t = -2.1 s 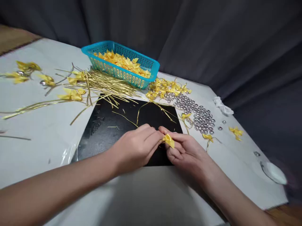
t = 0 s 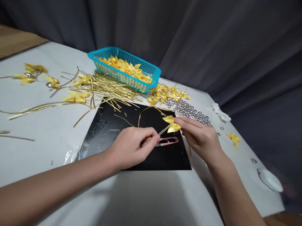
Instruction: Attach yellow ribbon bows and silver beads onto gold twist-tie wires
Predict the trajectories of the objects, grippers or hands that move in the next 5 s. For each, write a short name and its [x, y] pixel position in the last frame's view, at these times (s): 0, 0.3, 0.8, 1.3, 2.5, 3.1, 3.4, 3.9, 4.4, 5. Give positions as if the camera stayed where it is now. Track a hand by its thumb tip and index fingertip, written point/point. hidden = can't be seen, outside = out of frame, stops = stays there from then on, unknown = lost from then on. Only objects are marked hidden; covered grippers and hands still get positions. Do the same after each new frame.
yellow ribbon bow with silver bead: [172, 124] [177, 119] [157, 133] [157, 137] [154, 140] [141, 147] [138, 151] [139, 143] [145, 141] [148, 137]
thin gold wire strand: [163, 131] [170, 140] [147, 140] [144, 154] [147, 155] [145, 162] [148, 148] [169, 127] [180, 123] [191, 120]
left hand: [155, 138]/[153, 146] [162, 156]/[158, 161] [161, 138]/[162, 127] [156, 133]/[156, 137] [150, 141]/[142, 146] [146, 154]/[142, 151] [147, 159]/[134, 154] [149, 150]/[138, 146] [148, 140]/[145, 141] [145, 137]/[148, 136]
right hand: [181, 127]/[169, 122] [185, 122]/[175, 117] [171, 138]/[159, 137] [165, 136]/[156, 133] [163, 140]/[153, 138] [156, 148]/[148, 151] [162, 142]/[153, 140] [198, 115]/[192, 116] [218, 108]/[211, 111] [236, 108]/[228, 110]

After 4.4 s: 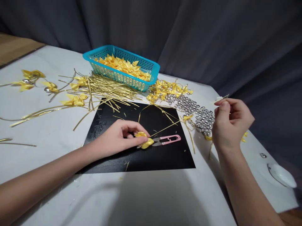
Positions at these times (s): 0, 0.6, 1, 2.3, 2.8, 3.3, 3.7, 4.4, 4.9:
yellow ribbon bow with silver bead: [145, 141] [148, 137] [148, 136] [149, 140] [150, 140] [149, 140] [153, 135] [154, 135] [150, 137]
thin gold wire strand: [182, 121] [193, 116] [215, 113] hidden hidden [213, 115] [165, 130] hidden hidden
left hand: [148, 140]/[146, 141] [145, 137]/[148, 136] [145, 136]/[146, 134] [144, 139]/[144, 144] [145, 139]/[144, 143] [145, 138]/[143, 142] [151, 132]/[146, 135] [150, 134]/[148, 135] [153, 135]/[148, 140]
right hand: [222, 102]/[214, 105] [241, 101]/[233, 103] [285, 99]/[265, 108] unknown

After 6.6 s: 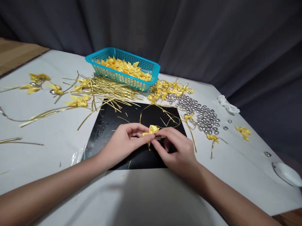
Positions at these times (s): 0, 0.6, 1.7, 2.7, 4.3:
yellow ribbon bow with silver bead: [151, 131] [155, 139] [153, 142] [154, 140] [115, 175]
thin gold wire strand: hidden [163, 123] [177, 129] [174, 135] [139, 134]
left hand: [154, 136]/[150, 135] [155, 145]/[154, 144] [151, 144]/[154, 143] [153, 139]/[151, 138] [100, 173]/[102, 170]
right hand: [154, 138]/[153, 138] [162, 128]/[159, 132] [212, 100]/[202, 107] [188, 112]/[183, 125] [161, 93]/[163, 93]

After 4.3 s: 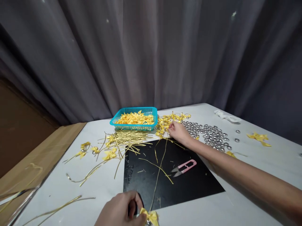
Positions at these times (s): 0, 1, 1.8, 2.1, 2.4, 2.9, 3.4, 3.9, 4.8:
thin gold wire strand: [159, 171] [159, 167] [155, 176] [155, 178] [156, 182] [156, 181] [156, 177] [156, 177] [156, 179]
left hand: [137, 219]/[138, 217] [138, 149]/[140, 148] [145, 154]/[146, 147] [157, 163]/[152, 153] [158, 167]/[148, 147] [157, 163]/[154, 164] [150, 157]/[149, 161] [147, 153]/[145, 162] [149, 163]/[147, 170]
right hand: [163, 128]/[165, 128] [137, 123]/[138, 124] [151, 154]/[153, 155] [150, 160]/[152, 160] [148, 164]/[150, 166] [151, 159]/[151, 159] [156, 152]/[157, 154] [152, 155]/[155, 159] [148, 162]/[154, 164]

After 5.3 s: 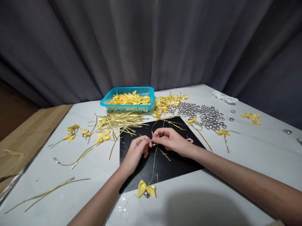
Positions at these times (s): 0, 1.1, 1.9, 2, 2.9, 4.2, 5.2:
yellow ribbon bow with silver bead: [146, 190] [146, 190] [146, 190] [146, 190] [156, 163] [156, 163] [156, 166]
thin gold wire strand: [154, 158] [154, 158] [155, 153] [155, 154] [156, 150] [155, 152] [153, 158]
left hand: [149, 139]/[148, 148] [151, 139]/[149, 149] [147, 141]/[144, 132] [146, 175]/[143, 170] [156, 160]/[157, 160] [157, 165]/[155, 165] [155, 166]/[144, 163]
right hand: [147, 141]/[152, 142] [148, 141]/[152, 143] [154, 136]/[159, 136] [160, 138]/[164, 139] [159, 160]/[161, 163] [158, 159]/[159, 163] [160, 160]/[159, 163]

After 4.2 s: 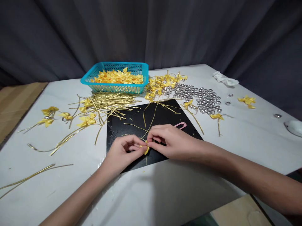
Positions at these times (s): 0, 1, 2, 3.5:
yellow ribbon bow with silver bead: [146, 148] [146, 150] [148, 155] [144, 147]
thin gold wire strand: [145, 136] [143, 142] [147, 146] [175, 128]
left hand: [147, 149]/[145, 149] [144, 150]/[132, 147] [144, 155]/[135, 153] [142, 147]/[127, 143]
right hand: [148, 143]/[149, 147] [150, 145]/[148, 147] [148, 148]/[136, 141] [226, 94]/[224, 108]

